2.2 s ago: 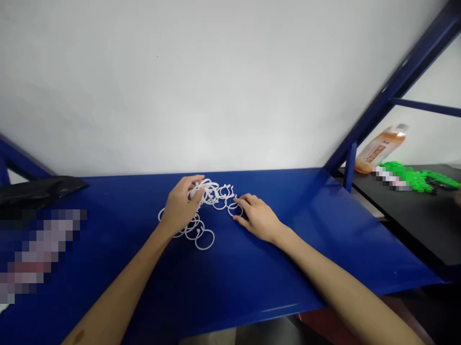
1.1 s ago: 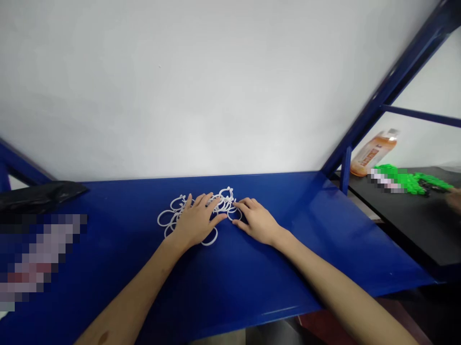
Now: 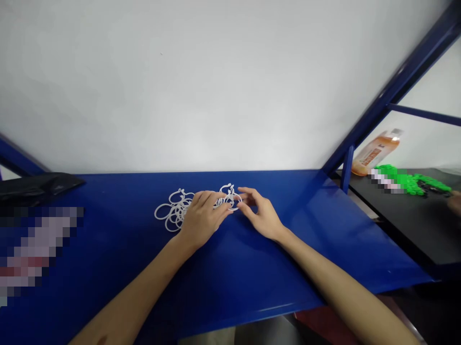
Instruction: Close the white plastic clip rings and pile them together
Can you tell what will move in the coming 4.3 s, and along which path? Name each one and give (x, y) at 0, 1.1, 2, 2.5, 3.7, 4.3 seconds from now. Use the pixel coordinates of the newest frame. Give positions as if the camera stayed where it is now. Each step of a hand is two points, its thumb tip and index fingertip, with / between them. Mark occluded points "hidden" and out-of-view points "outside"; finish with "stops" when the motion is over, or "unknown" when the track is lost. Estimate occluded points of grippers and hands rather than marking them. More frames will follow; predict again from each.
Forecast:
white plastic clip ring: (234, 201) (233, 214) (275, 196) stops
white plastic clip ring: hidden hidden (233, 203) (228, 204) (242, 249) (240, 219)
left hand: (230, 210)/(230, 207) (228, 203)/(229, 205) (223, 209)/(223, 204) (223, 207)/(223, 203) (231, 216)/(233, 213) (240, 222)/(239, 226)
right hand: (240, 205)/(237, 191) (238, 209)/(230, 205) (278, 190)/(276, 189) (232, 208)/(230, 206) (238, 211)/(234, 213) (243, 202)/(236, 203)

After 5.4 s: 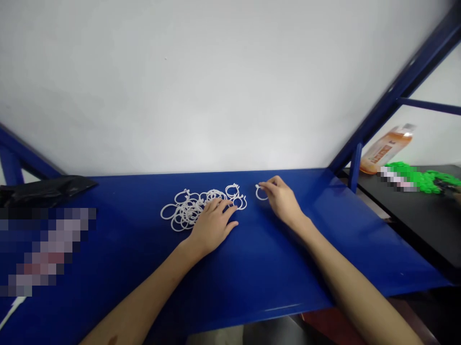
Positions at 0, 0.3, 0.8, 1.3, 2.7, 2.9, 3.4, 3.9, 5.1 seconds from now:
white plastic clip ring: (262, 193) (274, 192) stops
white plastic clip ring: hidden (234, 214) (239, 209) (243, 223) (280, 185) (280, 189) stops
white plastic clip ring: (240, 202) (240, 202) (240, 202) (240, 202) (242, 221) (240, 223) (239, 214) (239, 225) (239, 236)
left hand: (237, 220)/(238, 208) (235, 220)/(233, 221) (243, 219)/(241, 220) (236, 210)/(235, 212) (243, 229)/(237, 224) (244, 230)/(235, 227) (245, 221)/(238, 210) (235, 208)/(233, 214) (237, 223)/(234, 219)
right hand: (264, 187)/(258, 185) (278, 188)/(279, 189) (240, 207)/(240, 210) (237, 217)/(239, 223) (284, 182)/(281, 181) (281, 185)/(278, 186) (240, 209)/(238, 211) (239, 217)/(236, 221) (239, 227)/(235, 232)

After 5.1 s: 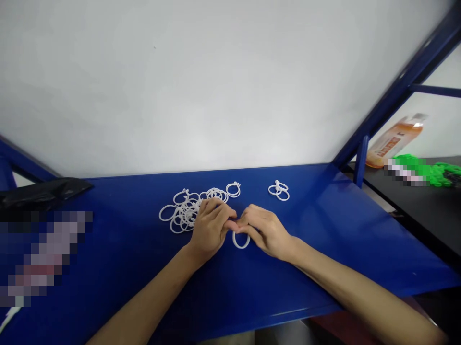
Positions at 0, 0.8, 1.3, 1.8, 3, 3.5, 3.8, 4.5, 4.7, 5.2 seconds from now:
white plastic clip ring: (241, 239) (282, 191) (282, 191) (282, 191) hidden hidden hidden hidden hidden hidden
white plastic clip ring: (233, 191) (235, 194) (243, 203) (243, 218) (281, 186) (277, 186) (283, 185) stops
white plastic clip ring: (233, 188) (233, 188) (233, 188) (233, 188) (239, 203) (250, 226) (248, 228) (243, 216) stops
left hand: (239, 225)/(236, 219) (237, 200)/(235, 199) (243, 210)/(243, 210) (237, 206)/(239, 207) (246, 221)/(245, 209) (249, 224)/(252, 212) (254, 236)/(248, 220) (240, 209)/(236, 215) stops
right hand: (241, 228)/(237, 234) (284, 183)/(280, 180) (246, 201)/(242, 208) (244, 213)/(237, 210) (282, 178)/(277, 179) (273, 179)/(269, 178) (254, 199)/(252, 199) (247, 210)/(241, 210) stops

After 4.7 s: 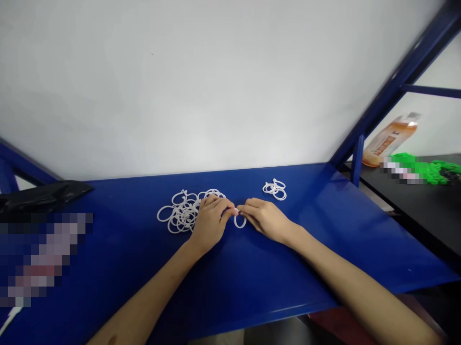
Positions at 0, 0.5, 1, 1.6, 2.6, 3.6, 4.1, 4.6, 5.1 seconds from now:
white plastic clip ring: (240, 219) (241, 217) (279, 187) hidden hidden hidden hidden hidden hidden
white plastic clip ring: hidden hidden (219, 200) (236, 200) (242, 223) (241, 219) (279, 180) (278, 185) hidden
white plastic clip ring: hidden hidden hidden hidden hidden hidden hidden (225, 204) (237, 204)
left hand: (233, 206)/(232, 213) (235, 207)/(234, 215) (223, 206)/(224, 205) (236, 209)/(238, 209) (237, 210)/(237, 216) (230, 207)/(235, 211) (226, 211)/(227, 208) (228, 211)/(233, 205) (237, 211)/(243, 208)
right hand: (241, 213)/(235, 212) (243, 212)/(237, 212) (283, 182)/(282, 182) (249, 198)/(248, 200) (239, 216)/(239, 225) (242, 214)/(233, 211) (281, 171)/(279, 176) (279, 171)/(278, 175) (242, 204)/(239, 201)

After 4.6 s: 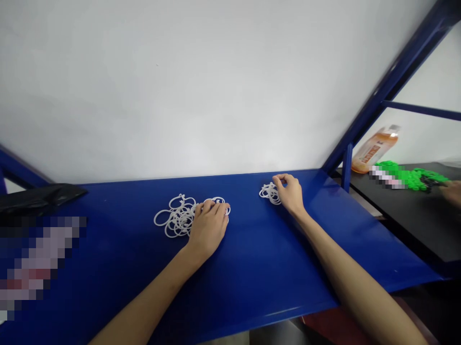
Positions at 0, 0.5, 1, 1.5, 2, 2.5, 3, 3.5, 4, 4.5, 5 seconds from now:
white plastic clip ring: (223, 208) (235, 208) (249, 209) (241, 212) (231, 213) (234, 227) (263, 190) (276, 189) (274, 191) hidden hidden
left hand: (226, 215)/(231, 209) (235, 215)/(241, 212) (232, 220)/(231, 218) (232, 212)/(234, 211) (231, 209)/(229, 212) (231, 213)/(230, 221) (236, 214)/(235, 210) (232, 221)/(230, 219) (235, 218)/(233, 222) (235, 211)/(234, 217) (240, 222)/(240, 222)
right hand: (275, 177)/(274, 180) (240, 208)/(237, 206) (249, 203)/(245, 203) (243, 205)/(236, 204) (242, 208)/(233, 206) (236, 219)/(229, 222) (265, 187)/(257, 184) (278, 186)/(274, 185) (282, 179)/(276, 176) (242, 209)/(238, 203) (244, 205)/(242, 205)

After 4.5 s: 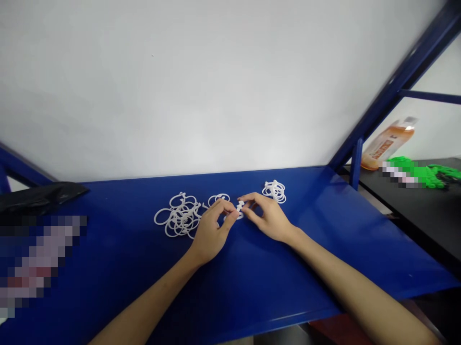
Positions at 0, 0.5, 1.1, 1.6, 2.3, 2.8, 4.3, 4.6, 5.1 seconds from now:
white plastic clip ring: (241, 208) (247, 212) (243, 200) (243, 209) (238, 219) (239, 225) (275, 187) hidden hidden
white plastic clip ring: (235, 213) (240, 220) (225, 195) (232, 212) (232, 212) (232, 212) (237, 210) (243, 214) (243, 219)
left hand: (236, 210)/(235, 217) (242, 221)/(242, 222) (221, 197)/(220, 200) (225, 208)/(226, 195) (234, 208)/(233, 212) (231, 212)/(232, 219) (238, 217)/(236, 200) (242, 222)/(244, 203) (232, 210)/(235, 216)
right hand: (244, 208)/(240, 202) (246, 204)/(244, 203) (249, 199)/(253, 200) (247, 203)/(245, 201) (241, 210)/(242, 214) (242, 218)/(238, 223) (278, 174)/(277, 176) (243, 210)/(239, 204) (242, 213)/(244, 216)

